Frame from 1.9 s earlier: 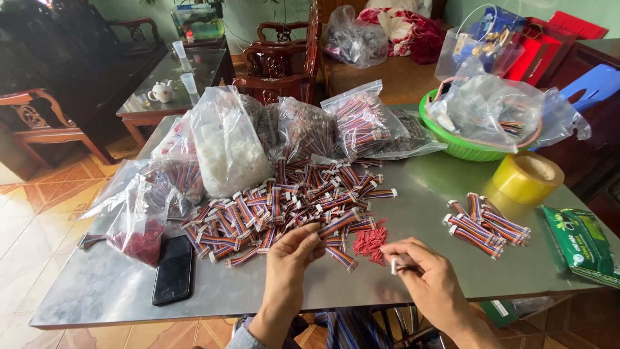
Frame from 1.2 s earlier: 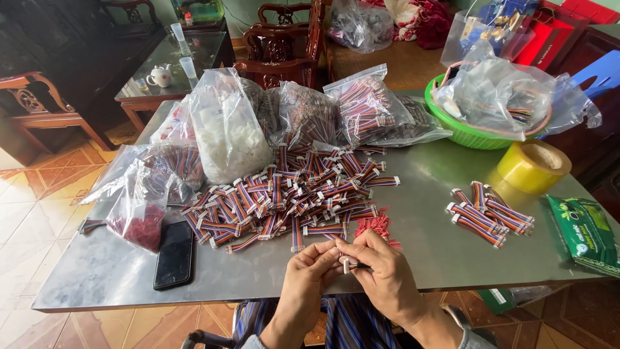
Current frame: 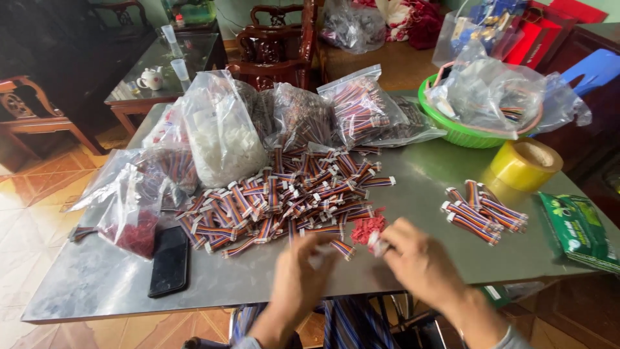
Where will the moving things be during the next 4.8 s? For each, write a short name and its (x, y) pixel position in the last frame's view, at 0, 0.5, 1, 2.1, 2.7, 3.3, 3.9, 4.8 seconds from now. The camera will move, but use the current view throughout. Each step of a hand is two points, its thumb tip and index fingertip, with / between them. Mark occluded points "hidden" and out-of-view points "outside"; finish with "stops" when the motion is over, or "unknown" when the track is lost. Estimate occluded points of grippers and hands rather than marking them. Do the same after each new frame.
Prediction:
white plug with black wires: (380, 247) (404, 249) (398, 244) (349, 252) (350, 258) (410, 232) (411, 238) (350, 254)
striped ribbon cable: hidden hidden (341, 228) (341, 252) (345, 248) hidden hidden hidden
striped ribbon cable: (341, 247) (341, 247) (341, 247) (341, 247) (341, 247) (334, 241) (337, 229) (336, 250)
left hand: (337, 255)/(336, 242) (301, 230)/(302, 232) (319, 240)/(320, 232) (336, 250)/(339, 245) (335, 252)/(336, 248) (318, 235)/(317, 234) (319, 240)/(321, 227) (337, 249)/(338, 244)
right hand: (380, 249)/(381, 248) (403, 252)/(401, 249) (387, 244)/(376, 228) (349, 253)/(363, 266) (343, 272)/(343, 233) (398, 241)/(400, 232) (400, 239)/(389, 223) (345, 269)/(339, 253)

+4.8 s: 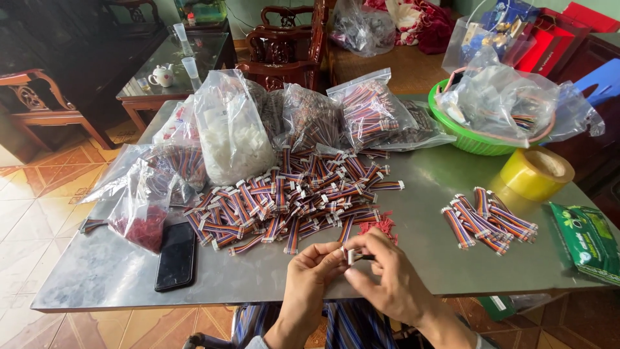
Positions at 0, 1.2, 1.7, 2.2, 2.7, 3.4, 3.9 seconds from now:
white plug with black wires: (356, 257) (451, 222) (404, 239) (418, 228) (381, 266) (358, 257) (355, 254)
striped ribbon cable: (345, 252) (456, 211) hidden hidden hidden hidden hidden
striped ribbon cable: hidden hidden hidden hidden (351, 238) (350, 250) (351, 252)
left hand: (342, 251)/(344, 247) (332, 253)/(342, 248) (346, 245)/(344, 234) (330, 208)/(336, 201) (328, 243)/(331, 231) (344, 251)/(347, 245) (350, 254)/(349, 249)
right hand: (350, 272)/(344, 255) (448, 228)/(456, 210) (403, 241)/(396, 237) (422, 230)/(416, 229) (376, 255)/(370, 231) (350, 271)/(342, 241) (358, 256)/(371, 268)

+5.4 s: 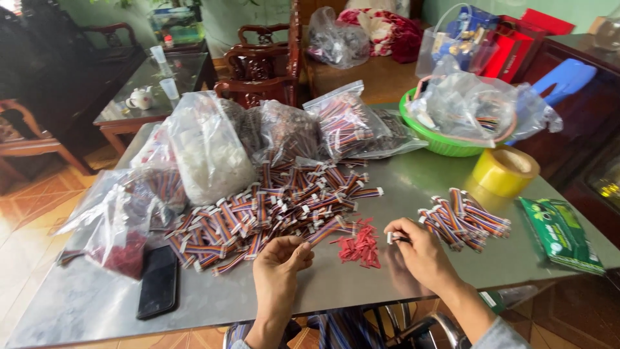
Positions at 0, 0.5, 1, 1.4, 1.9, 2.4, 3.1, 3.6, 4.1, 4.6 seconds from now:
white plug with black wires: (394, 238) (344, 280) (341, 267) (337, 267) (360, 254) (391, 239) (382, 254) (341, 276) (340, 266) hidden
striped ribbon cable: (325, 231) (334, 259) (330, 263) (332, 267) (352, 251) hidden hidden hidden hidden hidden
striped ribbon cable: hidden hidden hidden hidden hidden hidden (325, 227) (329, 264) stops
left hand: (308, 244)/(303, 243) (324, 263)/(324, 253) (326, 265)/(327, 259) (331, 268)/(332, 264) (342, 259)/(344, 253) (309, 218)/(304, 211) (294, 236)/(296, 227) (324, 264)/(324, 258) (326, 262)/(327, 256) (334, 268)/(333, 265)
right hand: (399, 241)/(388, 235) (343, 265)/(336, 251) (336, 283)/(332, 266) (340, 266)/(353, 280) (367, 256)/(360, 251) (391, 245)/(382, 235) (377, 253)/(363, 238) (342, 273)/(329, 259) (343, 264)/(358, 278) (339, 267)/(349, 278)

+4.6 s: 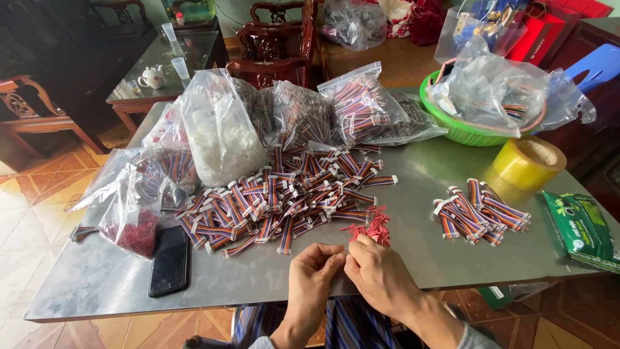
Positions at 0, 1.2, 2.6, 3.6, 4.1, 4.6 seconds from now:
white plug with black wires: hidden (398, 220) (352, 254) (373, 252) (425, 221) (415, 210)
striped ribbon cable: hidden hidden (344, 253) (362, 249) hidden hidden
left hand: (346, 255)/(345, 252) (360, 171)/(368, 165) (339, 251)/(340, 244) (355, 251)/(357, 252) (291, 198)/(290, 189) (285, 189)/(291, 179)
right hand: (351, 255)/(360, 266) (403, 222)/(401, 220) (355, 252)/(368, 268) (382, 256)/(377, 255) (423, 228)/(417, 214) (421, 210)/(417, 207)

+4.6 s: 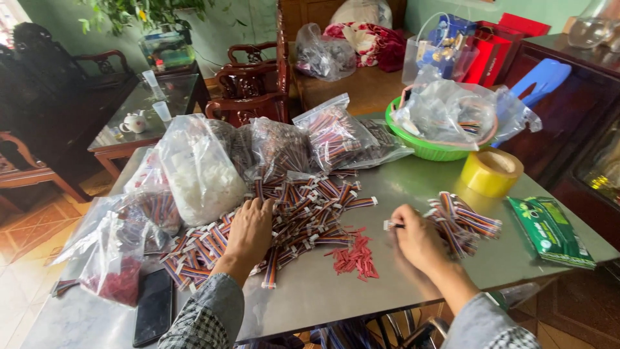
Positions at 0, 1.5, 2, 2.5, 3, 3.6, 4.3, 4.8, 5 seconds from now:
white plug with black wires: (391, 225) (335, 293) (331, 282) (328, 279) (361, 261) (397, 241) (377, 239) (377, 246) (349, 280)
striped ribbon cable: hidden hidden hidden hidden hidden hidden hidden (311, 254) (326, 266)
left hand: (265, 218)/(270, 208) (314, 278)/(317, 263) (320, 278)/(322, 271) (322, 279)/(322, 273) (323, 283)/(324, 277) (282, 232)/(288, 224) (233, 212)/(233, 203) (292, 270)/(292, 262) (312, 273)/(314, 264)
right hand: (397, 225)/(393, 223) (338, 277)/(324, 265) (326, 295)/(315, 269) (331, 278)/(345, 290) (330, 282)/(339, 292) (397, 246)/(390, 235) (381, 244)/(378, 240) (376, 249)/(361, 236) (343, 274)/(335, 251)

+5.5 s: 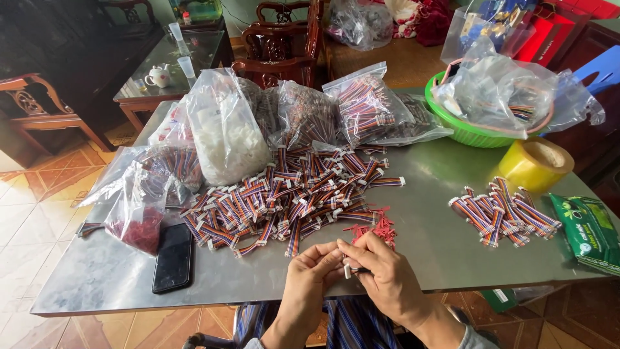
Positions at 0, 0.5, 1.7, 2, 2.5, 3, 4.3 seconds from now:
white plug with black wires: (352, 270) (351, 253) (421, 218) (395, 210) (422, 218) (407, 227) (362, 266)
striped ribbon cable: hidden hidden hidden hidden hidden (328, 214) (350, 243)
left hand: (340, 250)/(346, 246) (343, 252)/(346, 246) (286, 218)/(298, 208) (293, 212)/(302, 206) (280, 184)/(280, 178) (315, 237)/(317, 229) (336, 246)/(338, 236)
right hand: (352, 261)/(338, 240) (354, 251)/(367, 267) (419, 223)/(410, 211) (395, 215)/(388, 207) (420, 222)/(409, 218) (418, 231)/(414, 228) (363, 252)/(355, 234)

